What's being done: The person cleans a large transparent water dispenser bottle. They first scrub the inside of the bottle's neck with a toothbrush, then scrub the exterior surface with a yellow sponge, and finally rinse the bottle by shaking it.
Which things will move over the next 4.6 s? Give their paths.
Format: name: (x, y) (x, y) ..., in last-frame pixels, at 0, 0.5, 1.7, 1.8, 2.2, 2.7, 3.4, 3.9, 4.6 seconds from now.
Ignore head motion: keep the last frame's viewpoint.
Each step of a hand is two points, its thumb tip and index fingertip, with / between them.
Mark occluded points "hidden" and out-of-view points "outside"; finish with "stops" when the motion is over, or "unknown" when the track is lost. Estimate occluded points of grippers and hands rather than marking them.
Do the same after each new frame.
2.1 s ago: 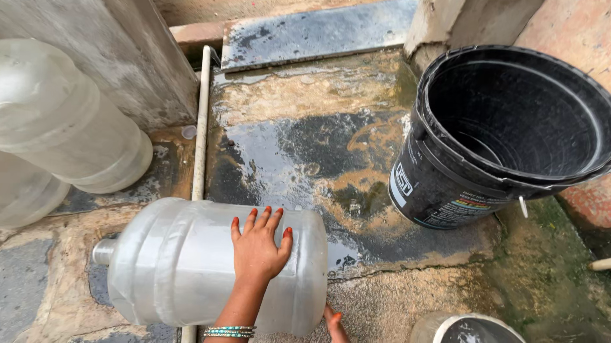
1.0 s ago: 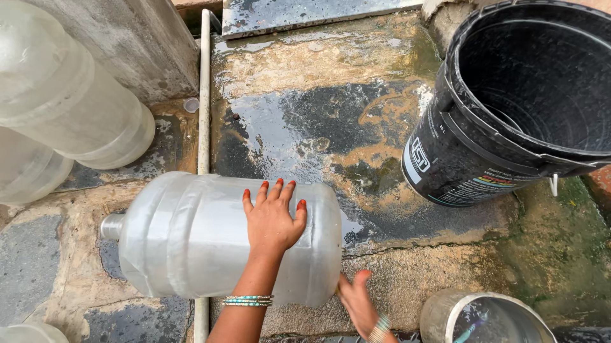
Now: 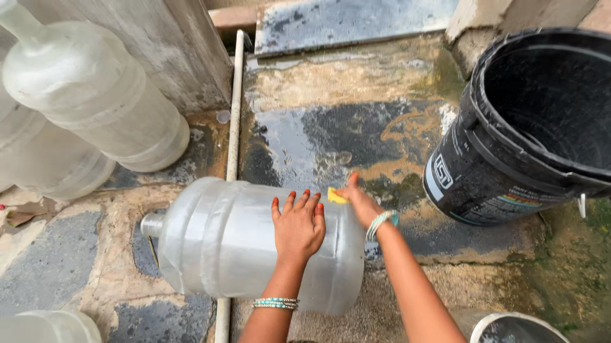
large transparent water bottle: (260, 242) (261, 283) (305, 300) (305, 299) (310, 294) (309, 292) (317, 292) (325, 289) (329, 287)
yellow sponge: (337, 195) (353, 250) (348, 219) (367, 219) (321, 274) (266, 321) (436, 263) (252, 305) (278, 316)
left hand: (318, 207)/(315, 193) (337, 237)/(327, 223) (235, 281)/(237, 260) (236, 280)/(237, 261) (231, 272)/(238, 255) (234, 270)/(238, 254) (240, 268)/(213, 266) (246, 265)/(224, 258) (247, 259)/(222, 252)
right hand: (344, 189)/(338, 189) (332, 286)/(350, 245) (335, 231)/(348, 209) (343, 233)/(366, 207) (302, 312)/(327, 264) (271, 340)/(263, 316) (412, 260)/(426, 262) outside/(245, 289) outside/(272, 291)

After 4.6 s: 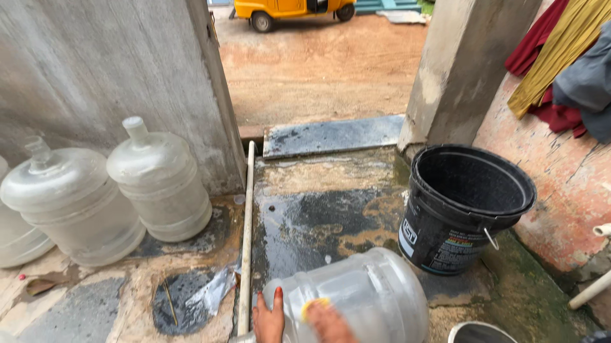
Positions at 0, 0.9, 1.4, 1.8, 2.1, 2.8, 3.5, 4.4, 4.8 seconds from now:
yellow sponge: (314, 310) (425, 287) (407, 270) (296, 299) (380, 260) (376, 264) (424, 296) (362, 281) (304, 326)
left hand: (280, 287)/(255, 289) (266, 296)/(254, 294) (273, 301)/(250, 299) (276, 300)/(253, 296) (282, 298)/(258, 295) (285, 296)/(263, 295) (275, 301)/(257, 294) (284, 294)/(257, 287) (288, 296)/(261, 288)
right hand: (296, 338)/(309, 292) (405, 295)/(427, 284) (379, 276)/(410, 266) (297, 310)/(300, 284) (378, 270)/(380, 257) (358, 280)/(373, 254) (406, 290)/(422, 286) (344, 301)/(366, 275) (305, 337)/(304, 319)

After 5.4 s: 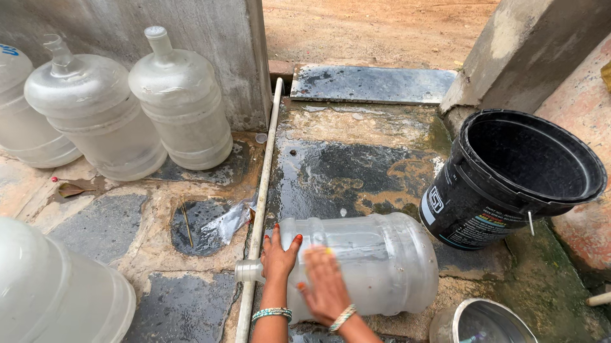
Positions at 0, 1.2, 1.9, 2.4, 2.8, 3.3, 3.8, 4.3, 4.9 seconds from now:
large transparent water bottle: (347, 266) (341, 253) (345, 274) (343, 273) (340, 269) (339, 264) (340, 253) (334, 275) (338, 271)
yellow sponge: (324, 254) (433, 258) (311, 238) (391, 239) (370, 248) (308, 284) (435, 259) (401, 233) (365, 241)
left hand: (300, 239)/(275, 227) (270, 249)/(262, 246) (286, 243)/(265, 235) (287, 240)/(266, 233) (286, 238)/(267, 234) (286, 234)/(266, 230) (270, 249)/(261, 244) (270, 245)/(254, 247) (271, 241)/(258, 242)
right hand: (302, 283)/(312, 251) (424, 245)/(423, 256) (296, 244)/(306, 228) (367, 239)/(397, 226) (345, 263)/(372, 237) (300, 310)/(303, 276) (415, 256)/(433, 253) (375, 233)/(397, 222) (339, 252)/(368, 231)

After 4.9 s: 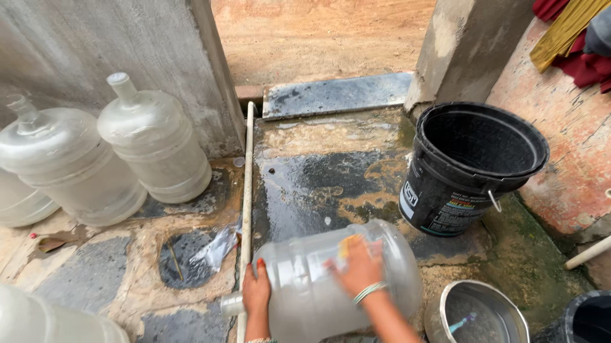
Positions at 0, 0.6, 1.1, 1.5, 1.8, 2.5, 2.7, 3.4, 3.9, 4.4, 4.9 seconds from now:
large transparent water bottle: (330, 281) (329, 281) (331, 267) (330, 281) (331, 275) (331, 278) (331, 276) (332, 285) (331, 284) (334, 278) (334, 261)
yellow sponge: (349, 247) (324, 280) (417, 256) (361, 239) (297, 270) (325, 291) (409, 265) (348, 247) (390, 243) (301, 283) (422, 264)
left hand: (261, 261)/(249, 264) (262, 256)/(250, 261) (262, 265)/(248, 266) (273, 262)/(248, 255) (275, 257)/(252, 249) (278, 258)/(256, 249) (264, 260)/(246, 254) (272, 261)/(250, 261) (272, 256)/(252, 256) (274, 254)/(253, 252) (265, 265)/(252, 260)
right hand: (325, 261)/(352, 236) (309, 316)/(323, 273) (394, 247)/(409, 259) (331, 256)/(351, 232) (290, 302)/(290, 273) (315, 321)/(325, 282) (395, 275)/(418, 254) (328, 265)/(343, 250) (367, 252)/(390, 226) (292, 328)/(292, 288) (401, 252)/(408, 263)

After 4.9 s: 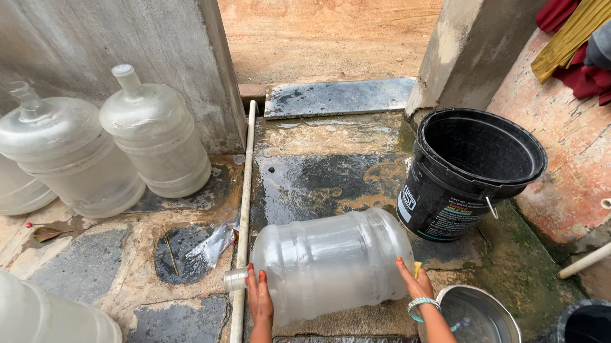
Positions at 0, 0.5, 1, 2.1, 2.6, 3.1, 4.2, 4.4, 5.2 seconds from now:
large transparent water bottle: (329, 266) (322, 288) (321, 286) (305, 286) (309, 270) (309, 274) (299, 307) (310, 305) (324, 288)
yellow sponge: (417, 270) (377, 242) (365, 247) (387, 270) (367, 235) hidden (348, 275) (367, 257) (370, 236)
left hand: (261, 269)/(248, 263) (263, 263)/(241, 262) (267, 261)/(246, 259) (353, 251)/(333, 236) (348, 243)/(332, 228) (347, 242)/(331, 230) (307, 270)/(291, 260) (287, 282)/(264, 262) (293, 280)/(286, 261)
right hand: (396, 257)/(403, 268) (347, 257)/(371, 238) (351, 263)/(367, 240) (367, 295)/(386, 264) (382, 228)/(361, 237) (393, 251)/(367, 262) (337, 295)/(343, 267) (350, 281)/(363, 252) (359, 242)/(366, 226)

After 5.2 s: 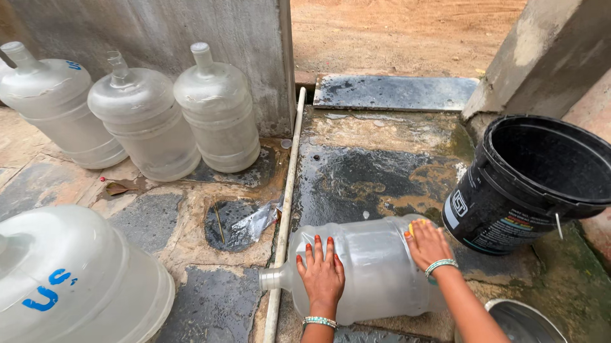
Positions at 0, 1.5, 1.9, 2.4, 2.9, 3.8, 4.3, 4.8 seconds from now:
yellow sponge: (416, 229) (332, 256) (440, 242) (426, 260) (456, 258) (436, 256) (400, 237) (316, 227)
left hand: (335, 257)/(329, 238) (311, 237)/(300, 230) (311, 236)/(300, 230) (311, 238)/(297, 232) (311, 242)/(287, 250) (307, 234)/(287, 240) (300, 237)/(284, 239) (304, 240)/(292, 238)
right hand: (404, 232)/(413, 218) (321, 284)/(327, 252) (413, 250)/(436, 231) (398, 278)/(424, 251) (434, 249)/(456, 263) (408, 272)/(431, 249) (397, 246)/(396, 232) (312, 235)/(310, 229)

